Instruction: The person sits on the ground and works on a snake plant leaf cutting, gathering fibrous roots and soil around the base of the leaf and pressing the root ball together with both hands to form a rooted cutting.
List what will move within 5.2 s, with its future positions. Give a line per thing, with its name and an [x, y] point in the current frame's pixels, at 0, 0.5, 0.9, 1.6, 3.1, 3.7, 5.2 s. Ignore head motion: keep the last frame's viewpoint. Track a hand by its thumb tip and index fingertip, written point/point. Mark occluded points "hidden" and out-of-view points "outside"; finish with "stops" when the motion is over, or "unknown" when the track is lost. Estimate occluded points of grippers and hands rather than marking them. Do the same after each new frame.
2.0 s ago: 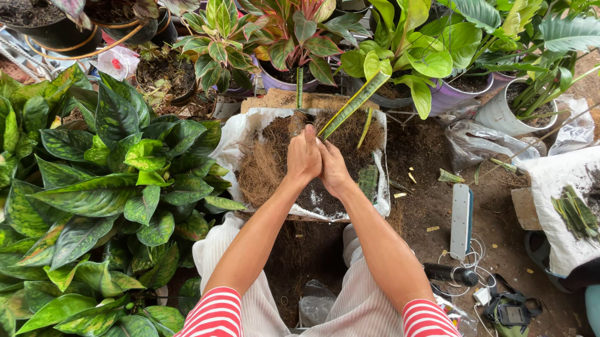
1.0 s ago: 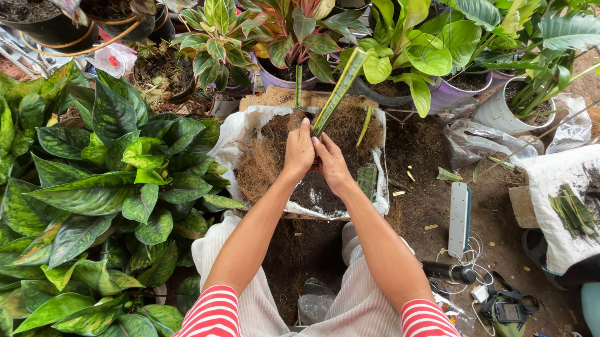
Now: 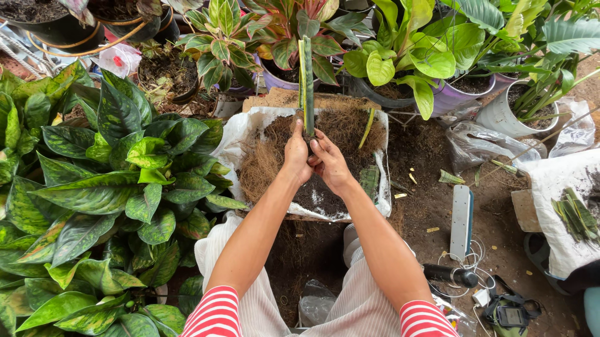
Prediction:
snake plant leaf cutting with soil root ball: [307, 95] [306, 94] [306, 94] [332, 102] [306, 101] [281, 99] [286, 102]
left hand: [298, 120]/[317, 133] [300, 122]/[317, 134] [299, 121]/[316, 134] [306, 126]/[322, 129] [292, 119]/[313, 141] [273, 117]/[292, 139] [296, 123]/[298, 137]
right hand: [315, 142]/[311, 130] [311, 145]/[309, 132] [311, 145]/[311, 131] [325, 132]/[315, 127] [322, 132]/[319, 129] [304, 169]/[325, 142] [319, 130]/[330, 134]

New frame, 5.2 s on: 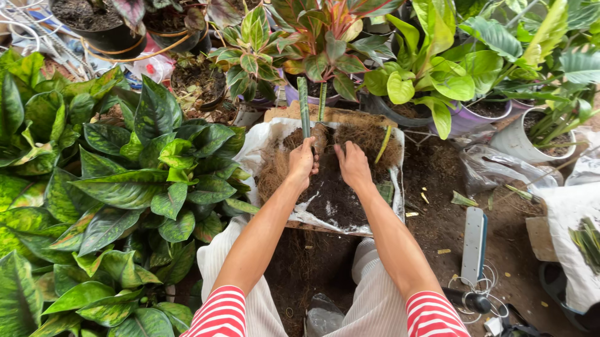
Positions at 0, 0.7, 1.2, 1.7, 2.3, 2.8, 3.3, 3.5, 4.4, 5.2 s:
snake plant leaf cutting with soil root ball: [305, 115] [334, 128] [340, 131] [350, 131] [346, 132] [346, 127] [353, 130] [356, 129] [340, 124] [332, 123]
left hand: [313, 136]/[315, 150] [333, 143]/[341, 163] [323, 144]/[342, 163] [334, 152]/[347, 166] [334, 155]/[348, 160] [333, 151]/[346, 160] [338, 155]/[349, 165] [339, 154]/[347, 165] [329, 148]/[344, 158] [321, 145]/[338, 156]
right hand: [335, 144]/[345, 149] [354, 142]/[355, 143] [362, 146]/[353, 153] [364, 142]/[357, 155] [367, 146]/[365, 150] [368, 145]/[360, 153] [388, 143]/[378, 154] [388, 139]/[379, 156] [375, 146]/[370, 142] [354, 149]/[355, 144]

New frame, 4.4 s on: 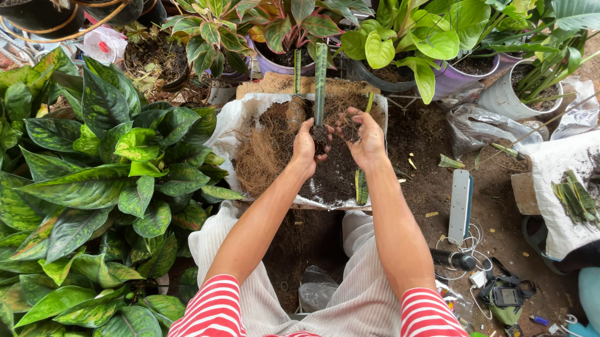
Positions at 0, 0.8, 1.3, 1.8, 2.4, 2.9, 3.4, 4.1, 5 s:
snake plant leaf cutting with soil root ball: [320, 94] [312, 93] [312, 93] [289, 99] [274, 97] [270, 97] [308, 90] [324, 99] [342, 94]
left hand: [310, 120]/[327, 130] [302, 118]/[321, 129] [302, 119]/[321, 130] [280, 122]/[298, 134] [266, 123]/[285, 134] [262, 122]/[283, 131] [300, 115]/[320, 126] [310, 122]/[323, 131] [323, 124]/[339, 124]
right hand: [358, 115]/[352, 111] [336, 120]/[337, 115] [358, 113]/[366, 100] [339, 145]/[344, 136] [301, 172]/[329, 142] [306, 165]/[312, 153] [342, 109]/[339, 110] [333, 118]/[329, 118] [327, 124]/[325, 129]

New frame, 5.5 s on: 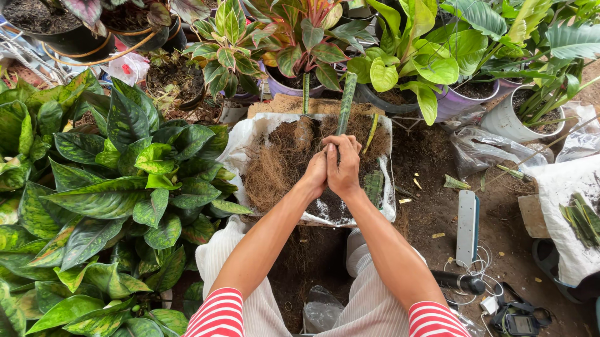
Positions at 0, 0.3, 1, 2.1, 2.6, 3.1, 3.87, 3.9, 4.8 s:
snake plant leaf cutting with soil root ball: [345, 111] [343, 111] [332, 105] [328, 104] [325, 107] [317, 105] [324, 103] stops
left hand: [329, 143]/[343, 145] [329, 145]/[344, 148] [321, 137]/[338, 133] [315, 136]/[332, 129] [312, 130]/[334, 131] [306, 126]/[321, 136] [307, 128]/[324, 137] [307, 128]/[324, 135] [310, 124]/[324, 139]
right hand: [330, 145]/[327, 142] [329, 145]/[326, 144] [324, 144]/[318, 125] [318, 150]/[315, 125] [319, 154]/[320, 119] [305, 158]/[312, 121] [318, 144]/[315, 138] [318, 144]/[315, 139] [317, 150]/[318, 132]

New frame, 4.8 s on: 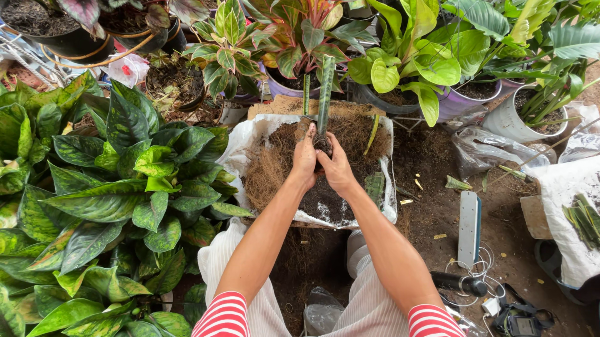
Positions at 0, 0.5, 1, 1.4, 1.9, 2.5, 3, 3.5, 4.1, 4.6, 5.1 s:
snake plant leaf cutting with soil root ball: [324, 103] [306, 99] [309, 99] [309, 99] [309, 97] [306, 99] [308, 98] [315, 100] [328, 98] [324, 96] [322, 98]
left hand: [310, 125]/[325, 140] [297, 125]/[316, 136] [296, 127]/[322, 137] [298, 126]/[314, 136] [297, 123]/[310, 140] [295, 124]/[315, 138] [298, 124]/[319, 136] [301, 127]/[319, 139] [302, 125]/[325, 140] [294, 126]/[311, 126] [291, 124]/[317, 130]
right hand: [318, 151]/[319, 133] [322, 143]/[325, 130] [317, 146]/[318, 148] [320, 142]/[322, 145] [324, 139]/[329, 141] [350, 126]/[355, 140] [336, 137]/[344, 145] [328, 140]/[319, 136] [323, 149]/[322, 139] [319, 149]/[317, 137] [324, 146]/[316, 138]

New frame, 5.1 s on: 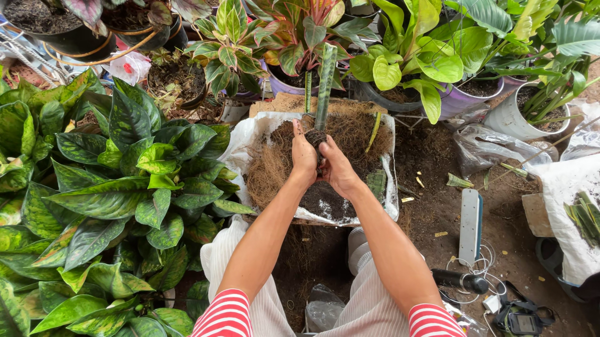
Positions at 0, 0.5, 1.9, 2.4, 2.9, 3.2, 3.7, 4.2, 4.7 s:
snake plant leaf cutting with soil root ball: [323, 95] [349, 102] [328, 97] [329, 98] [321, 98] [319, 96] [317, 97] [308, 98] [308, 99]
left hand: [292, 122]/[319, 128] [312, 124]/[326, 150] [303, 119]/[322, 137] [312, 119]/[322, 143] [305, 121]/[322, 139] [304, 121]/[321, 135] [305, 120]/[325, 136] [299, 121]/[318, 133] [298, 121]/[320, 134]

